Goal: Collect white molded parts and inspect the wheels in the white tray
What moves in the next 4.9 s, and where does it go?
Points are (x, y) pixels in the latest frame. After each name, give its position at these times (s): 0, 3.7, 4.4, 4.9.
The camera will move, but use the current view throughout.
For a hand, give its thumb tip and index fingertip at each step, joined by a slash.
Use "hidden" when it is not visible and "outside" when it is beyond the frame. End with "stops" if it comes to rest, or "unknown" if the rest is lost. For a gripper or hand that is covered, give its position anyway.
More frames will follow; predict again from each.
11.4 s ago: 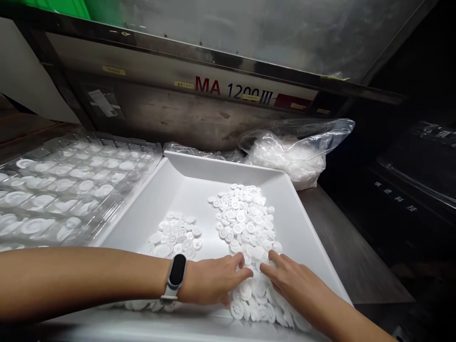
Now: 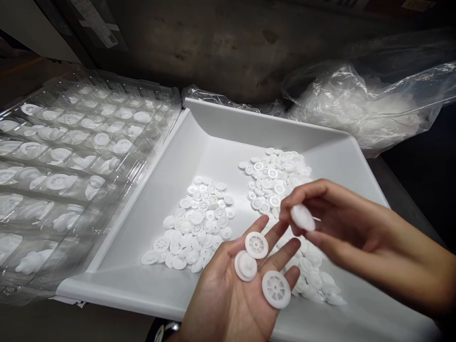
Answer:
small white spoked wheel: (256, 245) (254, 260) (260, 269) (265, 277)
large white spoked wheel: (276, 289) (261, 297) (267, 312) (272, 328)
left hand: (248, 233)/(267, 214) (240, 251)/(265, 234) unknown

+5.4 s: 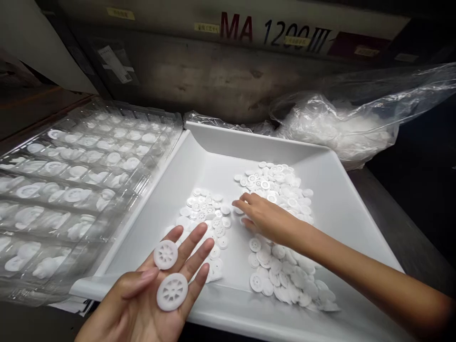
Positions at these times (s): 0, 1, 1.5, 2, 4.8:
small white spoked wheel: (165, 254) (247, 278) (245, 274) (243, 271) (239, 268)
large white spoked wheel: (172, 292) (252, 316) (250, 311) (249, 306) (257, 308)
small white spoked wheel: hidden (263, 258) (258, 254) (257, 251) (250, 251)
left hand: (161, 257)/(184, 228) (248, 280)/(262, 245) (241, 278)/(258, 244) (237, 269)/(255, 239) (229, 262)/(249, 239)
right hand: (247, 220)/(240, 213) (267, 247)/(265, 251) (280, 278)/(270, 270) (286, 269)/(286, 271) unknown

